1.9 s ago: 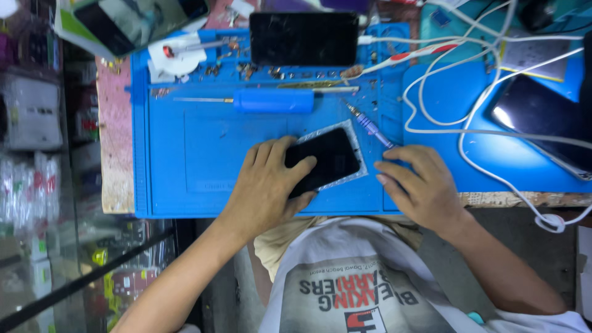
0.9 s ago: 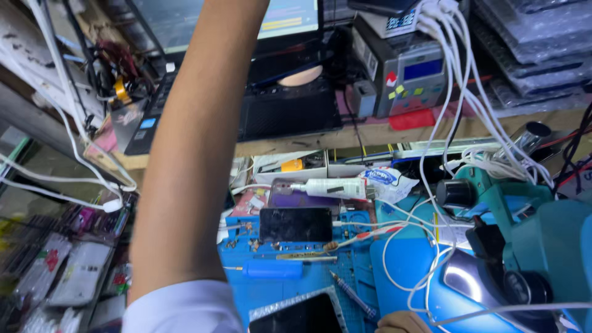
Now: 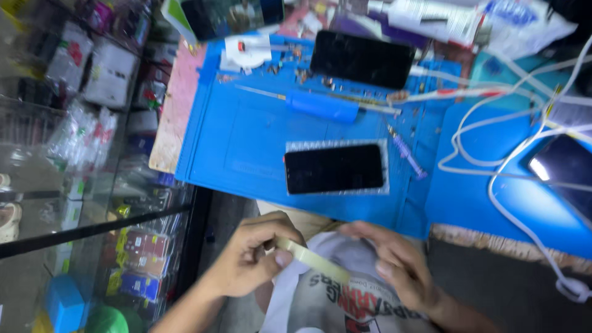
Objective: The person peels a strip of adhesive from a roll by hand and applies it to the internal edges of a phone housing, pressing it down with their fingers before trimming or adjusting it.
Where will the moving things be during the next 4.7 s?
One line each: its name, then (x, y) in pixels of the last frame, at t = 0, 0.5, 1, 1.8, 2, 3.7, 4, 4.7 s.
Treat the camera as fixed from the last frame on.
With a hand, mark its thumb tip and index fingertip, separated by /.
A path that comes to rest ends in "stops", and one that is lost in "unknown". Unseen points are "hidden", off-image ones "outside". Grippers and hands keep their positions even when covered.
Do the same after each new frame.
black-screen phone with blue-purple back: (334, 168) (334, 168) (334, 168) (334, 168) (334, 168) (334, 168) (334, 168) (335, 200)
roll of clear yellowish tape: (313, 260) (311, 276) (320, 275) (320, 286) (347, 290) (379, 274) (378, 279) (365, 304)
bubble wrap sleeve with black writing: (338, 167) (338, 167) (338, 167) (338, 167) (338, 167) (338, 167) (338, 167) (363, 188)
left hand: (291, 256)/(301, 243) (297, 279)/(304, 268) (319, 287)/(318, 269) (316, 297)/(322, 275) (308, 271)/(310, 244) unknown
right hand: (378, 261)/(367, 230) (335, 291)/(326, 294) (332, 285)/(324, 284) (338, 290)/(333, 294) (374, 300)/(362, 306) (420, 286)/(399, 302) (412, 294)/(397, 303) (399, 317)/(387, 329)

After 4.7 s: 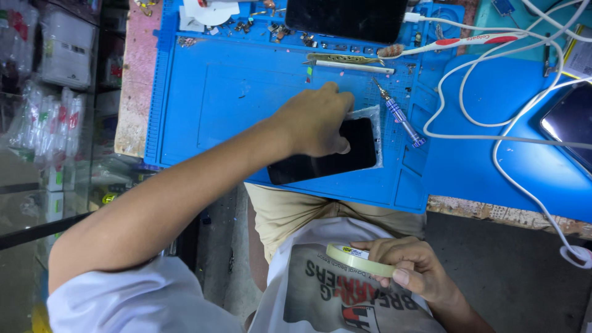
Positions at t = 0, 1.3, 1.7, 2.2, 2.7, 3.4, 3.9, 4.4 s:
black-screen phone with blue-purple back: (324, 155) (306, 136) stops
roll of clear yellowish tape: (361, 261) (323, 236) (328, 237) (323, 239) (324, 241) (322, 245) (334, 251) (359, 264)
bubble wrap sleeve with black writing: (356, 139) (307, 142) stops
left hand: (345, 150)/(345, 111) (308, 245)/(319, 222) (317, 252)/(328, 220) (311, 247)/(316, 229) (312, 250)/(316, 229) (309, 251)/(314, 234) (314, 257)/(321, 239) (335, 273)/(347, 259)
right hand: (395, 273)/(383, 283) (345, 242)/(336, 250) (338, 240)/(331, 241) (337, 243)/(330, 244) (338, 248)/(329, 247) (341, 253)/(325, 246) (357, 261)/(348, 257) (387, 264)/(378, 258)

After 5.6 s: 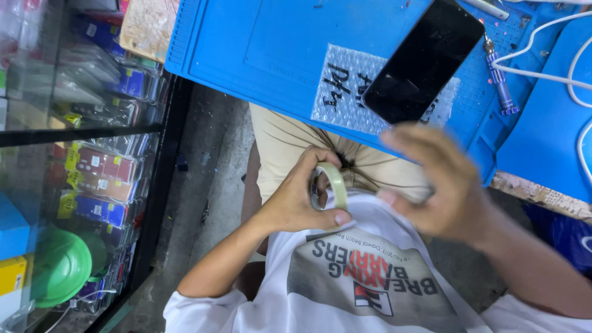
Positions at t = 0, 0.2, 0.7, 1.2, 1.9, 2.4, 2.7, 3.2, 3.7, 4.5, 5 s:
black-screen phone with blue-purple back: (424, 62) (424, 62) (424, 62) (424, 62) (444, 9) (432, 26) (424, 80) (427, 84) (441, 80) (507, 27) outside
roll of clear yellowish tape: (329, 189) (344, 195) (343, 199) (353, 152) (354, 159) (355, 163) (355, 165) (362, 168) (379, 158) (373, 132) (377, 116)
left hand: (346, 220)/(336, 164) (362, 230)/(338, 161) (357, 237)/(339, 170) (356, 184)/(346, 173) (356, 132)/(363, 88) (370, 141)/(367, 105) (361, 172)/(367, 143) (363, 154)/(377, 144) (378, 160)/(386, 133) (433, 43)/(438, 62) (422, 12)/(417, 49)
right hand: (378, 189)/(387, 133) (366, 220)/(361, 180) (366, 210)/(365, 192) (377, 155)/(384, 148) (376, 71)/(389, 68) (386, 98)/(403, 59) (392, 153)/(401, 114) (388, 150)/(400, 114) (402, 143)/(414, 109) (483, 20)/(465, 4) outside

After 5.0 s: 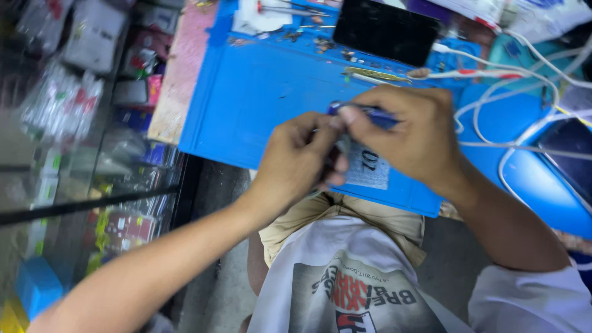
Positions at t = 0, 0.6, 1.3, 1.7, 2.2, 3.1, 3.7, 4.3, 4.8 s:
black-screen phone with blue-purple back: (365, 118) (359, 136) (370, 140) (385, 125) (386, 127) (384, 129) (386, 124) (386, 120) (373, 120)
roll of clear yellowish tape: (319, 187) (322, 174) (340, 177) (348, 143) (339, 143) (338, 147) (339, 156) (333, 148) (326, 149)
silver craft knife: (375, 80) (375, 80) (375, 88) (474, 93) (382, 143) (440, 177) hidden hidden hidden
left hand: (335, 122)/(342, 140) (318, 182)/(317, 147) (341, 185)/(343, 144) (352, 156)/(355, 108) (338, 150)/(360, 98) (339, 154)/(364, 102) (345, 163)/(367, 104) (348, 166)/(370, 107) (345, 163)/(363, 102)
right hand: (343, 115)/(349, 106) (409, 137)/(415, 96) (394, 104)/(392, 95) (475, 115)/(481, 89) (396, 164)/(379, 138) (450, 187)/(445, 174) (414, 88)/(417, 57) (304, 14)/outside (322, 30)/(291, 10)

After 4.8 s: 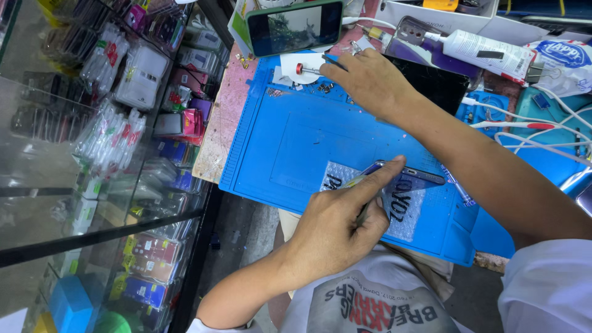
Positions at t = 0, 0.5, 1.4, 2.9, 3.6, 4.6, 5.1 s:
black-screen phone with blue-purple back: (407, 177) (411, 174) (407, 170) (400, 170) (394, 168) (399, 170) (384, 186)
roll of clear yellowish tape: (359, 196) (358, 197) (355, 191) hidden hidden (359, 205) (335, 256)
silver screwdriver with red cap: (317, 72) (328, 75) (321, 85) (340, 95) stops
flat dark metal blade: hidden hidden hidden (530, 197) hidden hidden (441, 147)
left hand: (376, 210)/(396, 158) (380, 210)/(398, 155) (376, 206)/(397, 151) (370, 191)/(391, 142) (368, 185)/(384, 138) (370, 212)/(393, 147) (337, 232)/(344, 194)
right hand: (352, 82)/(326, 66) (344, 89)/(346, 82) (356, 98)/(333, 94) (513, 205)/(496, 174) (401, 195)/(405, 179) (404, 188)/(439, 135) (372, 187)/(389, 183)

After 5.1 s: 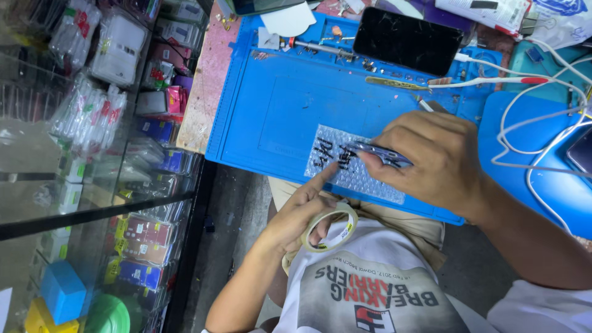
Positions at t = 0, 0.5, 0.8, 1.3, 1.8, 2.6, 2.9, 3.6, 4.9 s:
black-screen phone with blue-purple back: (377, 154) (346, 126) (338, 128) (325, 122) (325, 122) (325, 122) (326, 129) (329, 136) (336, 99)
roll of clear yellowish tape: (330, 228) (319, 222) (302, 212) (317, 215) (316, 220) (322, 202) (317, 207) (331, 196) hidden
left hand: (330, 204)/(337, 165) (314, 220)/(320, 184) (297, 221)/(301, 194) (327, 235)/(321, 201) (333, 238)/(327, 203) (332, 210)/(319, 205) (325, 223)/(306, 185) (329, 193)/(338, 185) (347, 142)/(352, 128)
right hand: (363, 152)/(381, 146) (336, 153)/(338, 160) (324, 188)/(326, 154) (327, 227)/(330, 211) (335, 220)/(336, 211) (328, 168)/(337, 158) (333, 177)/(327, 155) (346, 181)/(348, 165) (375, 118)/(375, 99)

